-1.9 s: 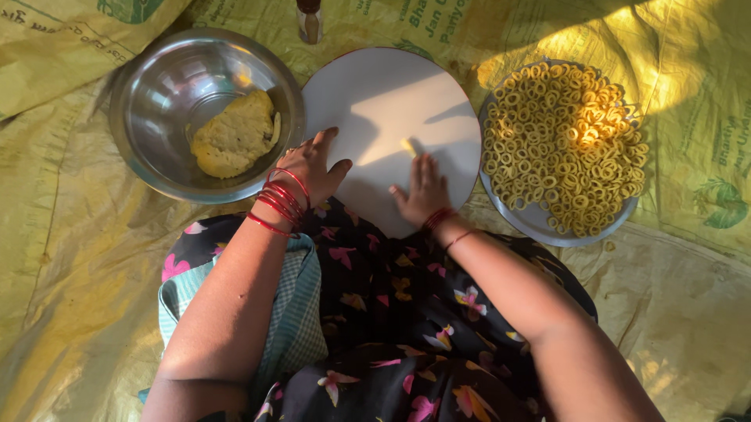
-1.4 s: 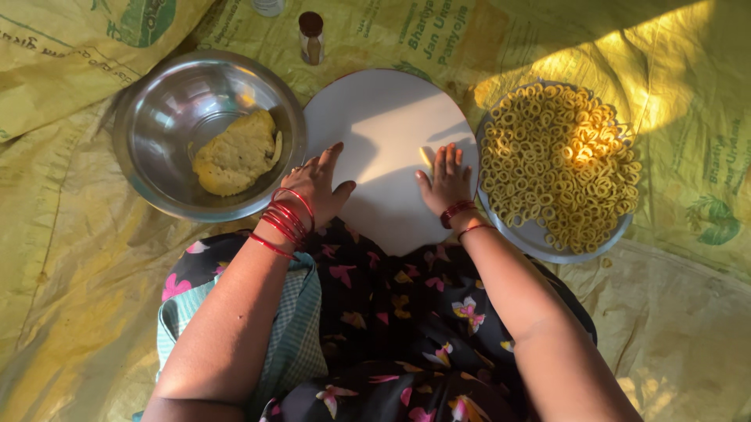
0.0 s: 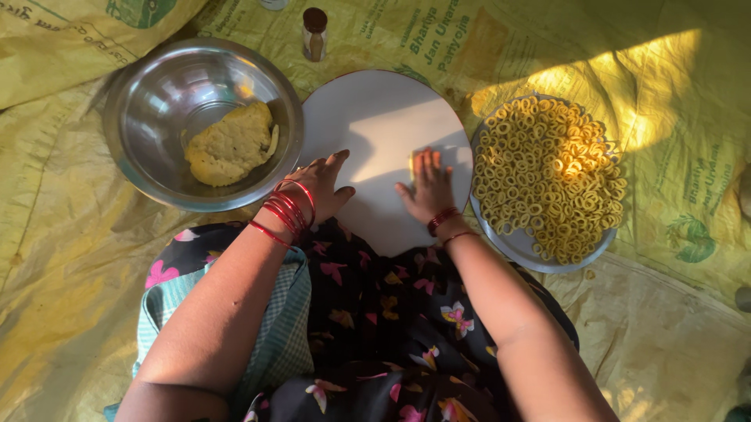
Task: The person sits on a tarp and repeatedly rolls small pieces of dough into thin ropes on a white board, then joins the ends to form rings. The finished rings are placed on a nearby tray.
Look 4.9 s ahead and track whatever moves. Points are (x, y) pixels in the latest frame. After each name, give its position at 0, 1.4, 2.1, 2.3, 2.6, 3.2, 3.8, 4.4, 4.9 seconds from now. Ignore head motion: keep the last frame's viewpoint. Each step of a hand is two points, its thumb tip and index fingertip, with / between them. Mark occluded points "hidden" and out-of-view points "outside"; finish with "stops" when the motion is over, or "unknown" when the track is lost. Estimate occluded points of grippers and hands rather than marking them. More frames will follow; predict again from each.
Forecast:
thin yellow dough rope: (412, 165) (381, 170) (385, 173) (414, 164) (389, 178) (404, 173) (414, 166) (420, 165) (403, 191)
left hand: (354, 191)/(344, 149) (350, 195)/(342, 158) (348, 194)/(338, 163) (349, 197)/(341, 162) (348, 194)/(340, 160) (349, 195)/(338, 169) stops
right hand: (395, 183)/(418, 148) (352, 216)/(380, 179) (353, 216)/(384, 185) (400, 184)/(435, 162) (357, 216)/(395, 186) (380, 209)/(420, 186) (405, 188)/(444, 169) (415, 186)/(454, 169) (357, 236)/(385, 203)

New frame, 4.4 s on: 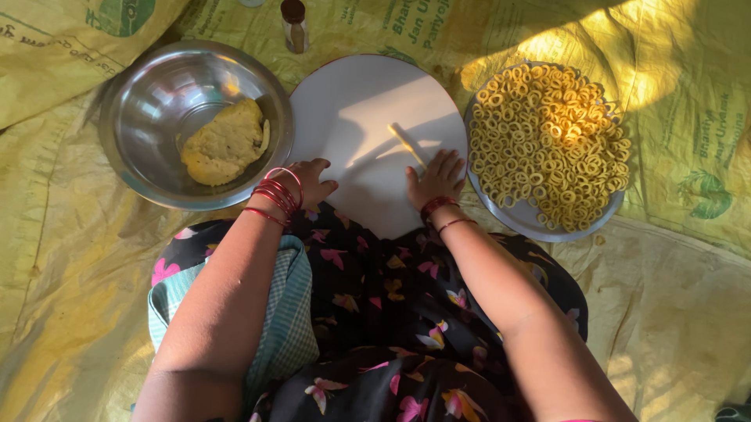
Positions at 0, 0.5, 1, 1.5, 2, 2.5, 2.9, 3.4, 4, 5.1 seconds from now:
thin yellow dough rope: (410, 147) (392, 175) (402, 143) (382, 165) (384, 157) (390, 167) (403, 152) (393, 165) (395, 172) (395, 172)
right hand: (406, 168)/(445, 147) (350, 224)/(376, 188) (389, 174)/(422, 145) (358, 208)/(389, 179) (378, 183)/(401, 164) (396, 218)/(419, 186) (402, 196)/(432, 166) (386, 225)/(412, 196) (381, 234)/(403, 202) (375, 228)/(394, 192)

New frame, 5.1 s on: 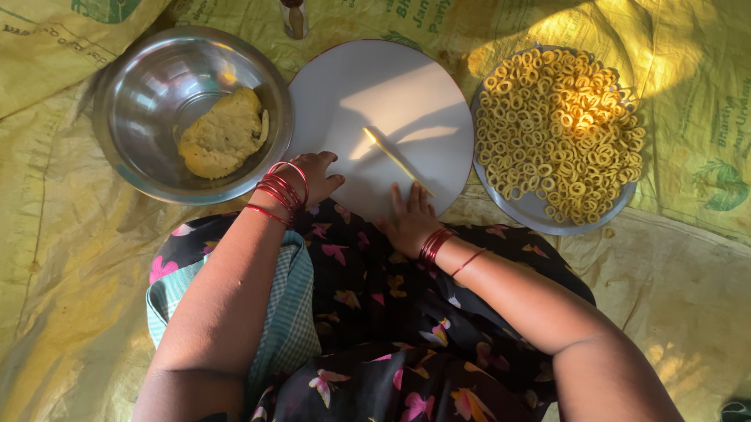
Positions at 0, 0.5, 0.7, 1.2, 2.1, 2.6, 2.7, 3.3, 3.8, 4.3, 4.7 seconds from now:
thin yellow dough rope: (399, 162) (397, 152) (396, 159) (397, 149) (388, 145) (388, 164) (389, 164) (382, 162) (378, 143) (369, 142) (381, 118)
left hand: (342, 179)/(331, 157) (342, 179)/(331, 157) (344, 179)/(333, 156) (347, 179)/(335, 157) (348, 180)/(336, 155) (348, 183)/(337, 157) (348, 183)/(337, 157) (349, 184)/(337, 158) (348, 180)/(337, 155) (328, 107)/(307, 72) (245, 68)/(328, 75)
right hand: (379, 220)/(399, 183) (381, 213)/(399, 177) (377, 213)/(395, 177) (382, 210)/(397, 173) (380, 205)/(392, 166) (365, 225)/(374, 185) (363, 224)/(372, 184) (362, 222)/(365, 180) (375, 198)/(389, 156) (354, 203)/(361, 161) (375, 155)/(393, 110)

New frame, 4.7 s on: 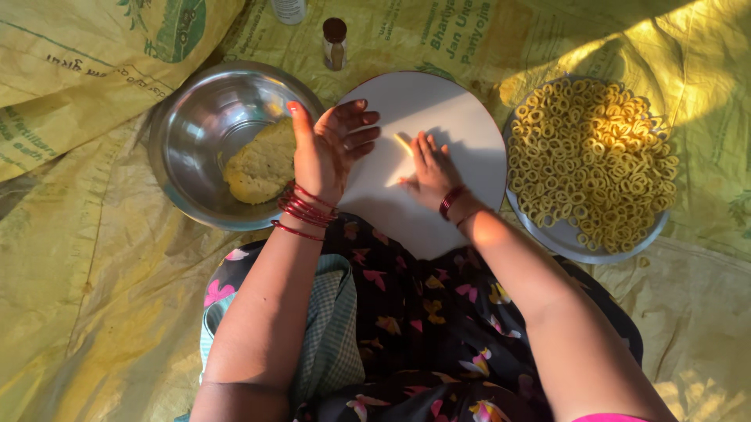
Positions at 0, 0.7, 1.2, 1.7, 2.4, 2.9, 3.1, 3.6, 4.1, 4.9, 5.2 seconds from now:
thin yellow dough rope: (406, 145) (413, 149) (410, 144) (407, 139) (411, 140) (414, 138) (415, 137) (414, 192) (405, 140) (412, 164) (411, 159)
left hand: (288, 105)/(362, 109) (327, 107)/(363, 123) (320, 105)/(366, 121) (320, 106)/(367, 124) (297, 101)/(357, 112) (299, 103)/(355, 114) (300, 102)/(355, 115) (299, 102)/(356, 114) (304, 103)/(359, 115) (308, 106)/(363, 118) (308, 107)/(363, 118)
right hand: (401, 180)/(418, 138) (415, 163)/(433, 126) (356, 204)/(374, 167) (393, 152)/(413, 115) (404, 147)/(427, 113) (374, 175)/(393, 137) (403, 148)/(428, 115) (344, 233)/(372, 194) (388, 157)/(417, 128) (405, 204)/(428, 168) (407, 204)/(424, 168)

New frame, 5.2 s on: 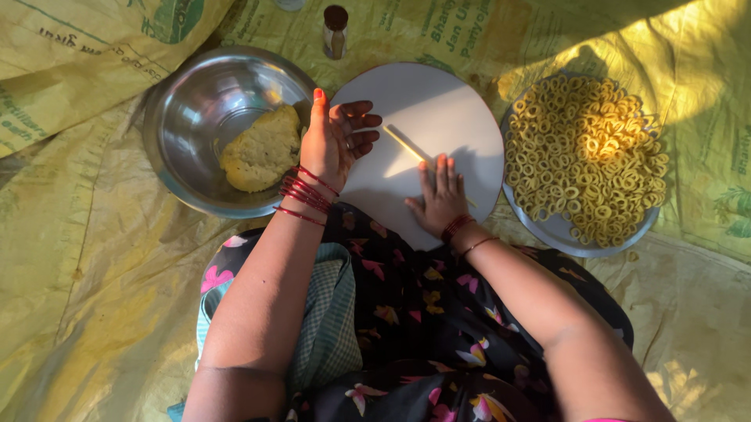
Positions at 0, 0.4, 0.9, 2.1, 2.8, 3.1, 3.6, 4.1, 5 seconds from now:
thin yellow dough rope: (413, 151) (415, 183) (416, 171) (437, 144) (407, 168) (397, 164) (412, 200) (461, 198) (456, 180)
thin yellow dough rope: hidden hidden hidden hidden hidden hidden hidden (381, 160) (398, 169)
left hand: (315, 92)/(370, 107) (315, 91)/(369, 106) (304, 86)/(371, 97) (312, 107)/(345, 121) (378, 205)/(364, 193) (383, 199)/(374, 182) (405, 203)/(399, 193) (372, 143)/(381, 146) (345, 117)/(367, 131)
right hand: (408, 197)/(425, 161) (383, 229)/(396, 189) (388, 205)/(410, 170) (444, 185)/(468, 154) (426, 191)/(433, 178) (415, 188)/(417, 186) (418, 188)/(410, 189) (457, 170)/(447, 178) (429, 191)/(449, 159)

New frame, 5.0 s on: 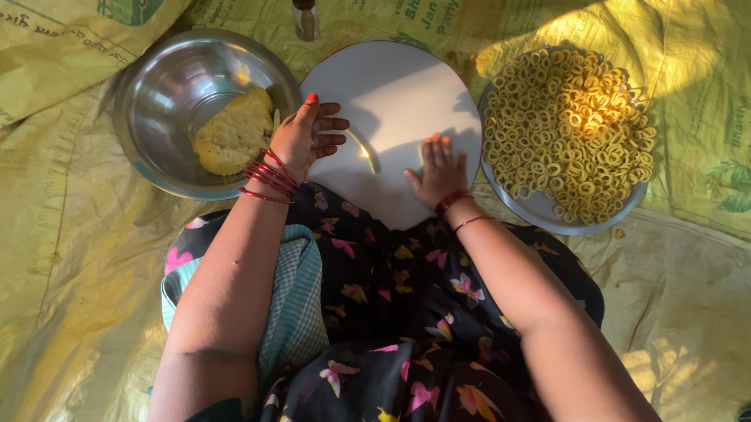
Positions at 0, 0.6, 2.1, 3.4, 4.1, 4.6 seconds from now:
thin yellow dough rope: (435, 159) (433, 149) (403, 159) (420, 165) (413, 172) (413, 148)
left hand: (311, 96)/(337, 110) (253, 82)/(344, 81) (303, 84)/(326, 91) (315, 93)/(340, 107) stops
right hand: (408, 172)/(428, 138) (418, 165)/(441, 135) (377, 205)/(400, 170) (370, 208)/(398, 175) (375, 212)/(399, 182) (387, 184)/(412, 153)

